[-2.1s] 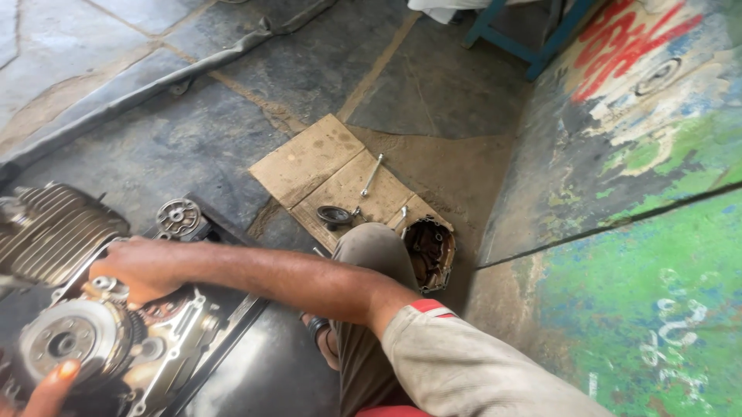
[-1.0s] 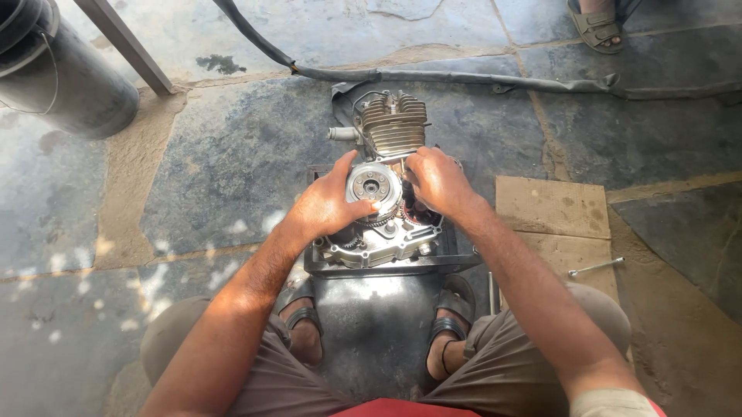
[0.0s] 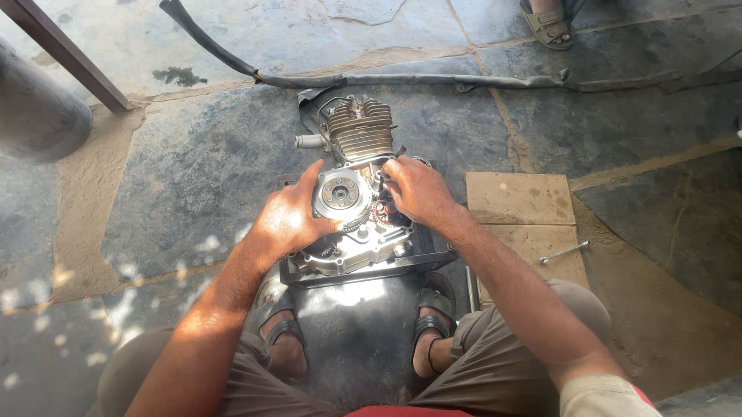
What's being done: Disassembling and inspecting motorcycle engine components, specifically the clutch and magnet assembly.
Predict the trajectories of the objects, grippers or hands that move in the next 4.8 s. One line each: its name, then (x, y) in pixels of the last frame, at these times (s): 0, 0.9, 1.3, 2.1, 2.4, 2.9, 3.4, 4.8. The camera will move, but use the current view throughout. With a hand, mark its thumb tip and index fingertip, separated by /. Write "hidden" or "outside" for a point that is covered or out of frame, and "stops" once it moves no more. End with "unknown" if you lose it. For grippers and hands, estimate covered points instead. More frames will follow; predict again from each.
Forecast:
round silver clutch assembly: (342, 195) (342, 195) (342, 195) (334, 192) (334, 194) (335, 189) (335, 189) (354, 181)
right hand: (388, 187)/(386, 173) (382, 199)/(375, 170) (378, 202)/(371, 165) (361, 235)/(357, 196) (370, 225)/(358, 196) (415, 160)/(401, 135) (427, 149)/(430, 118) (365, 212)/(364, 186)

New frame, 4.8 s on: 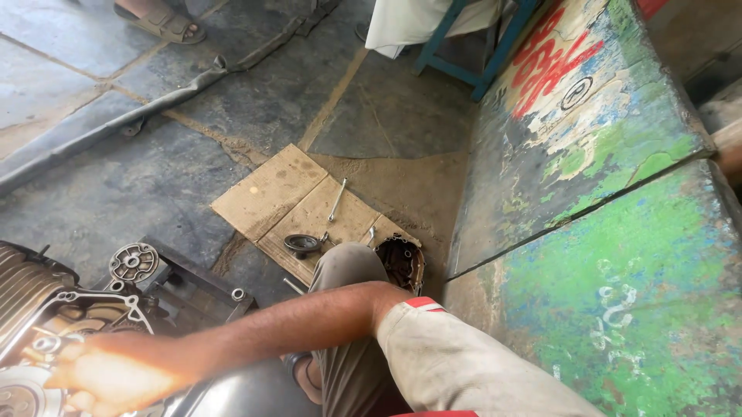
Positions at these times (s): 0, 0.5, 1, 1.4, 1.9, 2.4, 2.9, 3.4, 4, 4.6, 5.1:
round silver clutch assembly: (23, 400) (14, 407) outside outside outside outside outside outside outside outside outside
right hand: (78, 413)/(45, 390) outside/(30, 381) (68, 404)/(35, 379) outside/(30, 414) outside/(30, 390) outside/(24, 398) (79, 415)/(35, 379) (70, 401)/outside outside outside outside

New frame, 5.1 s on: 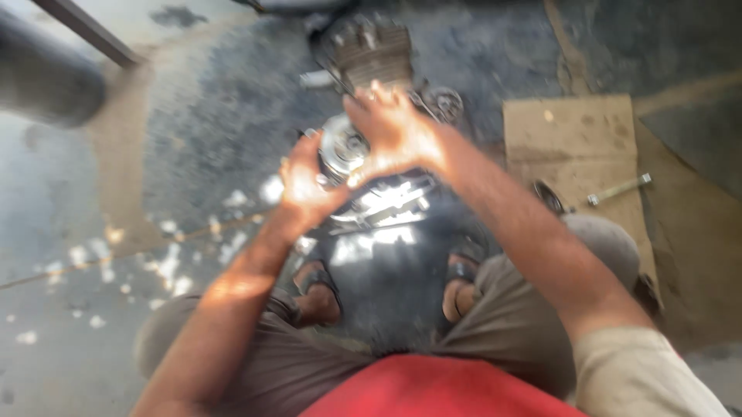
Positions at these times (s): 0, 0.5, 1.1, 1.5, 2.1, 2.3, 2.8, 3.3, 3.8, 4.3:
round silver clutch assembly: (350, 145) (359, 149) (370, 151) (368, 153) (372, 154) (373, 155) (368, 150) stops
left hand: (355, 178)/(318, 128) (354, 199)/(323, 124) (329, 195)/(303, 124) (331, 183)/(301, 120) (334, 172)/(308, 113) (334, 172)/(306, 115) (334, 177)/(308, 117) (316, 163)/(290, 111) (310, 144)/(286, 103) (299, 158)/(279, 113)
right hand: (358, 186)/(348, 99) (324, 150)/(327, 114) (342, 147)/(352, 124) (341, 151)/(350, 137) (353, 175)/(340, 145) (351, 175)/(342, 151) (339, 163)/(341, 142) (341, 159)/(345, 139) (341, 164)/(348, 131) (336, 163)/(338, 138)

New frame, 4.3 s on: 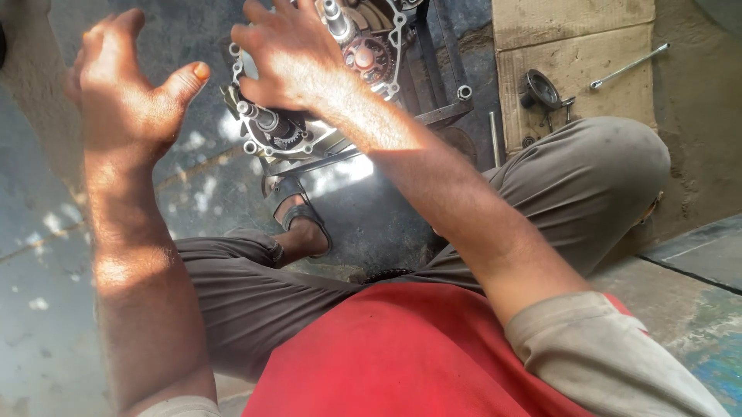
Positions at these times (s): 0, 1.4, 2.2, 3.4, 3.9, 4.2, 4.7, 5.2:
left hand: (193, 89)/(139, 30) (213, 78)/(138, 19) (208, 82)/(127, 26) (215, 86)/(163, 35) (221, 84)/(162, 29) (218, 84)/(156, 29) stops
right hand: (251, 88)/(242, 51) (264, 102)/(243, 63) (258, 102)/(239, 60) (253, 65)/(252, 51) (251, 65)/(250, 48) (256, 88)/(253, 70) (253, 84)/(257, 69) (254, 65)/(254, 59)

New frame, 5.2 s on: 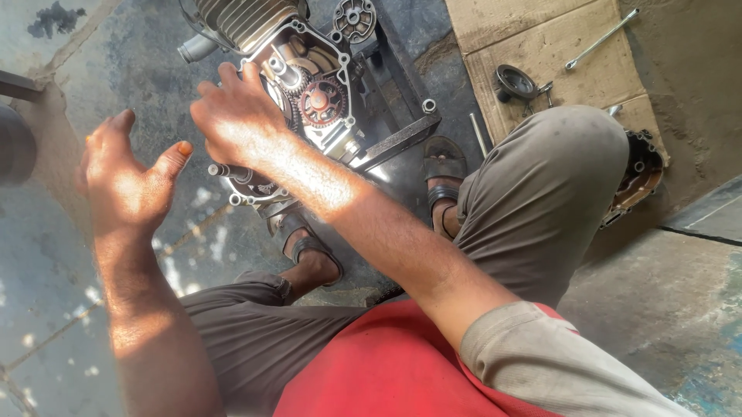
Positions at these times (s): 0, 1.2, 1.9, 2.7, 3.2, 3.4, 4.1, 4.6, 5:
right hand: (219, 130)/(218, 124) (216, 134)/(221, 128) (214, 140)/(219, 133) (219, 144)/(221, 136) (215, 150)/(218, 141) (211, 147)/(208, 127) (228, 144)/(221, 138) (210, 136)/(213, 127) (218, 136)/(221, 128)

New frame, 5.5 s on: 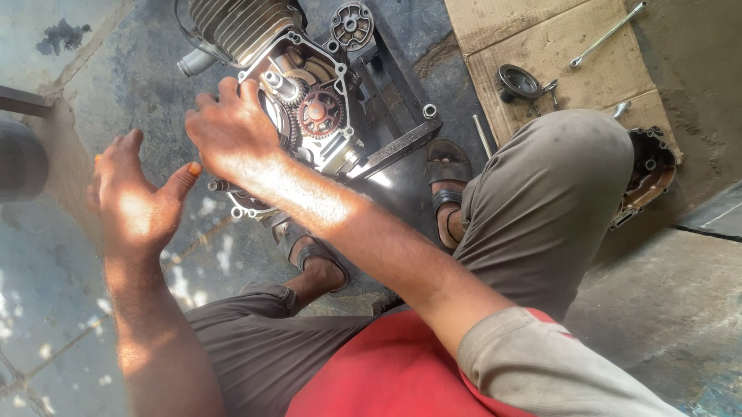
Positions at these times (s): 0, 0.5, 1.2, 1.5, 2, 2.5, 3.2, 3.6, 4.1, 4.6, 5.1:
round silver clutch assembly: (248, 131) (248, 133) (248, 135) (247, 133) (250, 136) (251, 130) (252, 148) (252, 135) (253, 136) (241, 135) (242, 133)
left hand: (199, 169)/(134, 140) (200, 171)/(136, 141) (198, 170)/(131, 141) (199, 171)/(131, 141) (197, 172)/(129, 140) (195, 172)/(128, 143) (184, 176)/(111, 144) (186, 179)/(114, 151) (193, 178)/(129, 147) (211, 169)/(148, 137) (213, 165)/(152, 132)
right hand: (209, 142)/(213, 133) (222, 153)/(222, 147) (220, 152)/(224, 145) (216, 153)/(212, 138) (220, 154)/(219, 144) (214, 138)/(210, 127) (214, 160)/(195, 132) (205, 151)/(206, 116) (227, 162)/(205, 122) (229, 166)/(199, 136) (233, 168)/(200, 142)

